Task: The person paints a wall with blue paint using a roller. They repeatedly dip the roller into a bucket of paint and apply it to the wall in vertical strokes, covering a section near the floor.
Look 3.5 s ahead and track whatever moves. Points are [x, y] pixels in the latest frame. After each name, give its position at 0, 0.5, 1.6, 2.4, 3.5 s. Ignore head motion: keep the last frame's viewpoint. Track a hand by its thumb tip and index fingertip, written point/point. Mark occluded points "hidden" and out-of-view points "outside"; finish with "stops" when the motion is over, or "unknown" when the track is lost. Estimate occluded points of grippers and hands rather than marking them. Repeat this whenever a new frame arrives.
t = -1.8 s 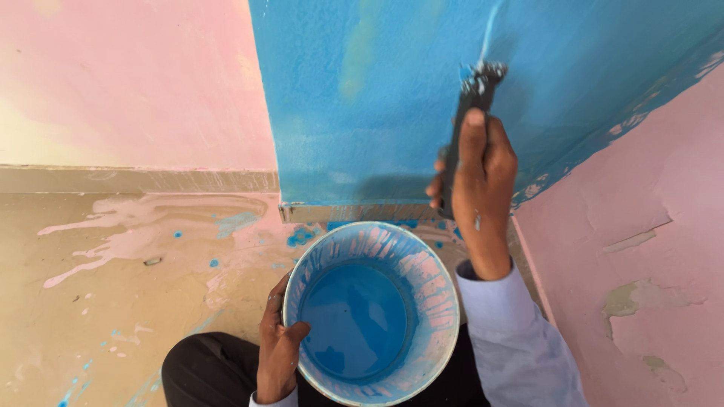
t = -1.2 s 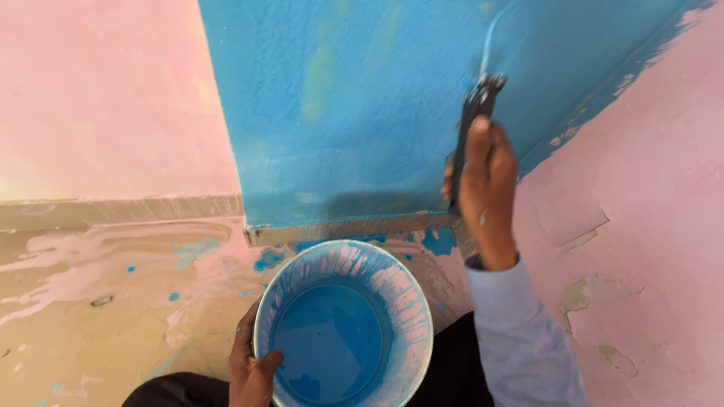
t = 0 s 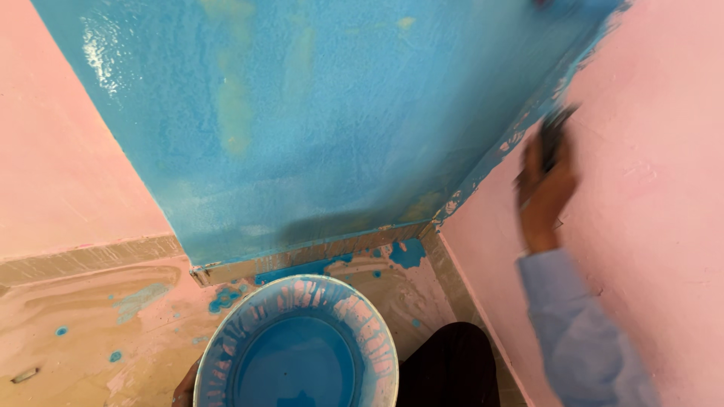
small paint roller with black handle: [559, 111] [603, 67] [446, 239] [446, 245] [456, 228]
white bucket of blue paint: [296, 362] [294, 364] [281, 376] [288, 375] [299, 375]
left hand: outside/[205, 351] outside/[203, 347] outside/[199, 361] outside/[205, 363] outside/[199, 366]
right hand: [538, 139]/[549, 129] [568, 97]/[594, 76] [437, 270]/[455, 254] [435, 274]/[454, 262] [444, 258]/[463, 245]

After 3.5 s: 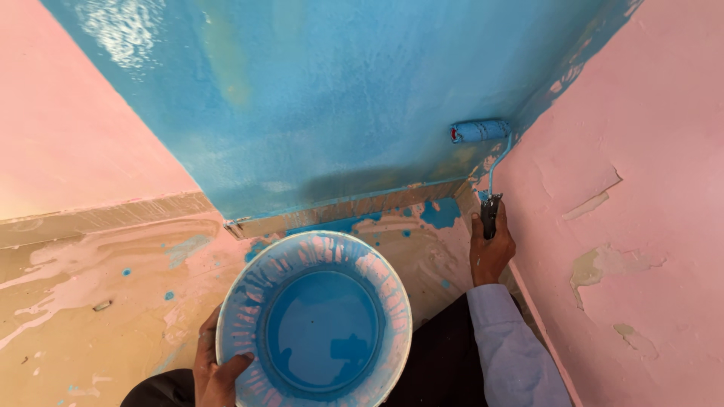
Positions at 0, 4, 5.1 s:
small paint roller with black handle: [491, 183] hidden [380, 333]
white bucket of blue paint: [315, 322] [270, 339] [270, 339]

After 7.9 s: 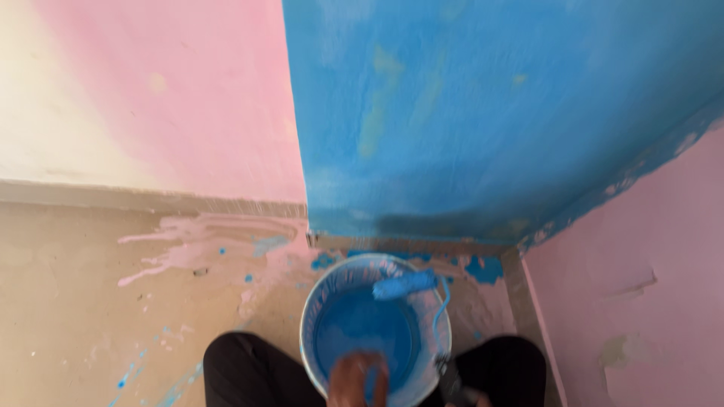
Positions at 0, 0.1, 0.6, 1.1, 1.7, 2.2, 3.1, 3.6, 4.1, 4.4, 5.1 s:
small paint roller with black handle: hidden [448, 338] [442, 309] [492, 358] [473, 316] [468, 314] [461, 316] [445, 308] [458, 315] [442, 310] [439, 307]
left hand: [380, 365]/[378, 358] [364, 357]/[364, 351] [360, 360]/[360, 352] stops

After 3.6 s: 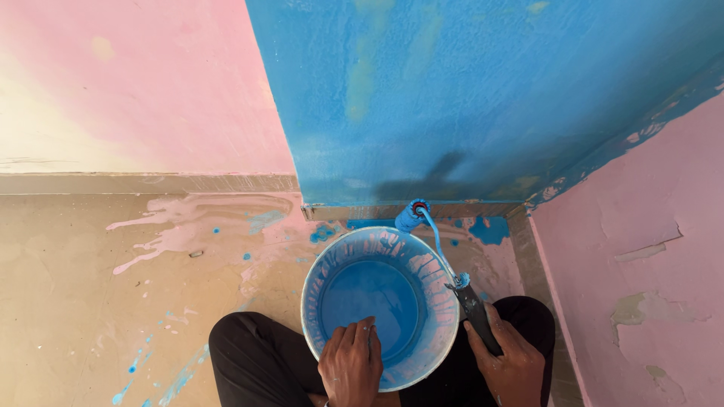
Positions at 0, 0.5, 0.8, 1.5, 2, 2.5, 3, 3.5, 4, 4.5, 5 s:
small paint roller with black handle: [452, 274] [466, 279] [450, 275] [447, 272] [451, 250] [394, 193] [394, 187] [406, 128] [393, 183] [404, 97] [393, 142]
left hand: [368, 329]/[368, 322] [369, 329]/[369, 322] [369, 331]/[368, 323] [368, 330]/[368, 321] [374, 322]/[372, 308] [381, 226]/[403, 235] [381, 235]/[392, 223] [375, 235]/[384, 211] [380, 231]/[392, 225] [383, 187]/[391, 159] [373, 211]/[382, 189]
right hand: [470, 324]/[484, 301] [481, 327]/[497, 307] [468, 323]/[483, 302] [465, 319]/[480, 299] [454, 304]/[468, 283] [395, 250]/[397, 234] [393, 243]/[391, 229] [397, 199]/[395, 188] [391, 236]/[389, 228] [397, 176]/[396, 158] [385, 200]/[385, 187]

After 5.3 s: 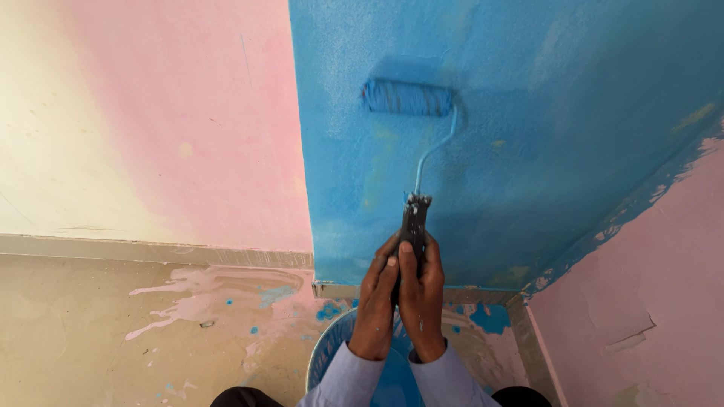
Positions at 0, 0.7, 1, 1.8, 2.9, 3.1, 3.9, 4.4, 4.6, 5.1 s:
small paint roller with black handle: [417, 187] [429, 199] [428, 237] [419, 274] [404, 274] [405, 271] [419, 278] [426, 263] [405, 250] [425, 296]
left hand: [390, 261]/[402, 238] [413, 273]/[419, 250] [415, 296]/[422, 277] [414, 327]/[415, 316] [387, 318]/[396, 318] [387, 320]/[396, 318] [407, 326]/[418, 319] [430, 336]/[441, 312] [425, 330]/[434, 305] [405, 323]/[406, 309]
right hand: [406, 252]/[405, 236] [425, 260]/[422, 246] [424, 288]/[422, 275] [420, 319]/[417, 309] [401, 321]/[403, 312] [400, 322]/[401, 314] [416, 329]/[419, 312] [440, 313]/[451, 290] [425, 300]/[438, 274] [441, 347]/[447, 340]

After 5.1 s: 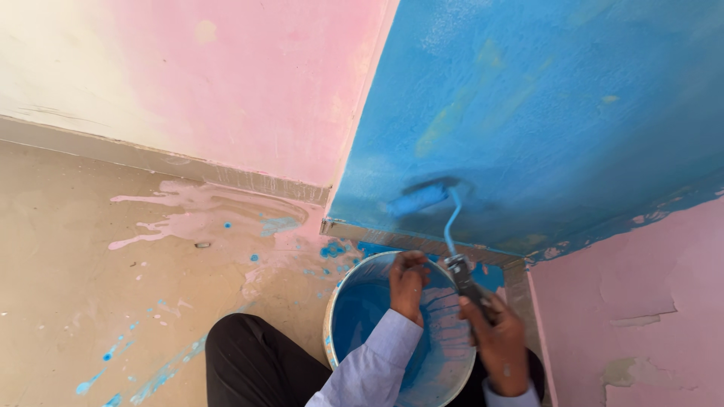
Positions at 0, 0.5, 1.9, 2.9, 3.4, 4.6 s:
small paint roller with black handle: [451, 249] [421, 239] [431, 223] [443, 202] [462, 176] [423, 241]
left hand: [421, 270]/[424, 257] [397, 267]/[396, 259] [400, 254]/[400, 247] [406, 246]/[421, 252] [405, 241]/[419, 250] [398, 252]/[407, 254]
right hand: [463, 300]/[465, 293] [419, 283]/[414, 281] [427, 275]/[420, 264] [437, 257]/[429, 243] [450, 232]/[443, 218] [423, 286]/[416, 282]

